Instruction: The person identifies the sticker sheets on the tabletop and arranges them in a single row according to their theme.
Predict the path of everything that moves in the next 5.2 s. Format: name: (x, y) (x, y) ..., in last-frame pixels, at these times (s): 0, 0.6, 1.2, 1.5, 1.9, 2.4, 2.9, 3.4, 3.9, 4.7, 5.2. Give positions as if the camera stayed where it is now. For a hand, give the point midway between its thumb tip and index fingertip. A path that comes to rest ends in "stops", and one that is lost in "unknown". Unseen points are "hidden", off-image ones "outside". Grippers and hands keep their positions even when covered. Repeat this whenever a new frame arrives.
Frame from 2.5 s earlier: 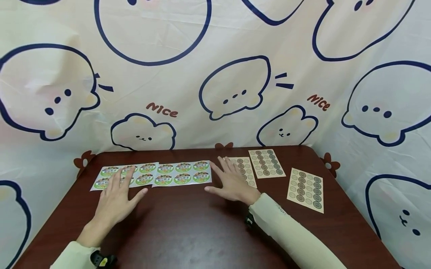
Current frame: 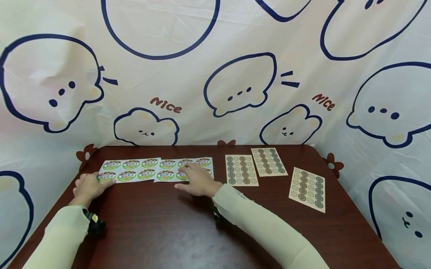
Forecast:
white sheet of green round stickers: (129, 170) (126, 172) (121, 180) (118, 186) (116, 193) (116, 201) (120, 207) (126, 212) (130, 213) (141, 213) (149, 214)
left hand: (101, 179) (97, 178) (90, 186) (87, 192) (85, 199) (85, 209) (90, 209) (96, 212) (97, 215) (106, 217) (113, 217)
right hand: (172, 177) (171, 178) (170, 183) (165, 189) (162, 196) (161, 204) (158, 208) (152, 213) (156, 213) (167, 212) (175, 212)

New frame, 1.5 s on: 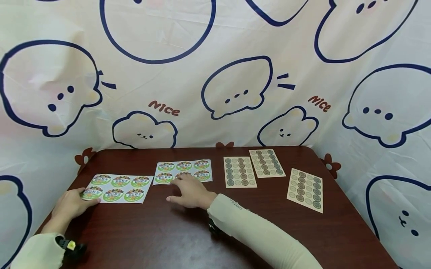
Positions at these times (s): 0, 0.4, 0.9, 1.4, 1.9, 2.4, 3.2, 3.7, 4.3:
white sheet of green round stickers: (116, 188) (115, 196) (114, 204) (119, 209) (125, 214) (129, 215) (140, 215) (148, 216) (160, 215)
left hand: (86, 195) (84, 202) (83, 212) (88, 213) (95, 215) (95, 218) (105, 220) (112, 220) (125, 219)
right hand: (164, 191) (161, 199) (160, 206) (157, 210) (151, 215) (155, 216) (166, 214) (174, 214) (186, 214)

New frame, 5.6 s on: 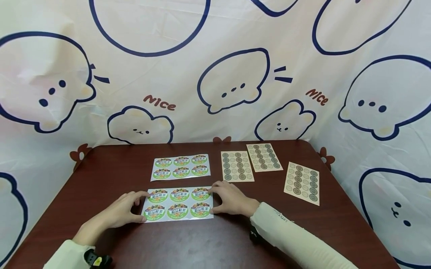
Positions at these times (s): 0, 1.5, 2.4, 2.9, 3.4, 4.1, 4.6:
white sheet of green round stickers: (178, 203) (178, 201) (175, 195) (175, 194) (171, 195) (161, 199) (156, 203)
left hand: (146, 208) (147, 204) (144, 195) (142, 191) (138, 193) (127, 198) (121, 201)
right hand: (204, 203) (203, 198) (199, 187) (201, 184) (197, 187) (189, 192) (184, 195)

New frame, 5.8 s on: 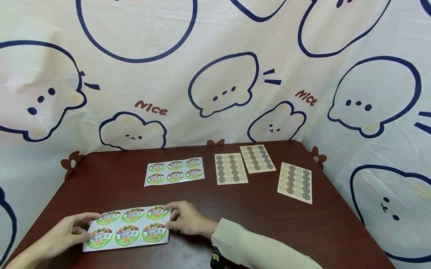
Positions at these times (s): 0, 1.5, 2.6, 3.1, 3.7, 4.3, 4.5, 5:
white sheet of green round stickers: (129, 226) (116, 233) (116, 233) (114, 234) (111, 234) stops
left hand: (95, 223) (83, 231) (82, 232) (79, 234) (76, 235) stops
right hand: (159, 218) (146, 228) (145, 229) (144, 228) (141, 228) stops

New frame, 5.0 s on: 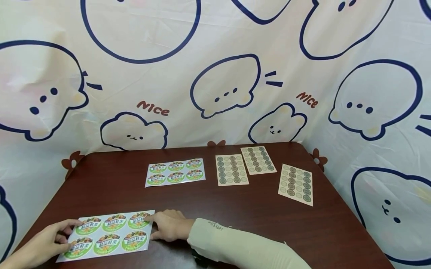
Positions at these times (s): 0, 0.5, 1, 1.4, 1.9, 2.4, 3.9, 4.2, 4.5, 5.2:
left hand: (74, 236) (73, 234) (90, 210) (110, 198) (126, 188) (139, 179) (149, 173) stops
right hand: (140, 229) (144, 223) (161, 210) (175, 199) (185, 188) (191, 181) (196, 168) stops

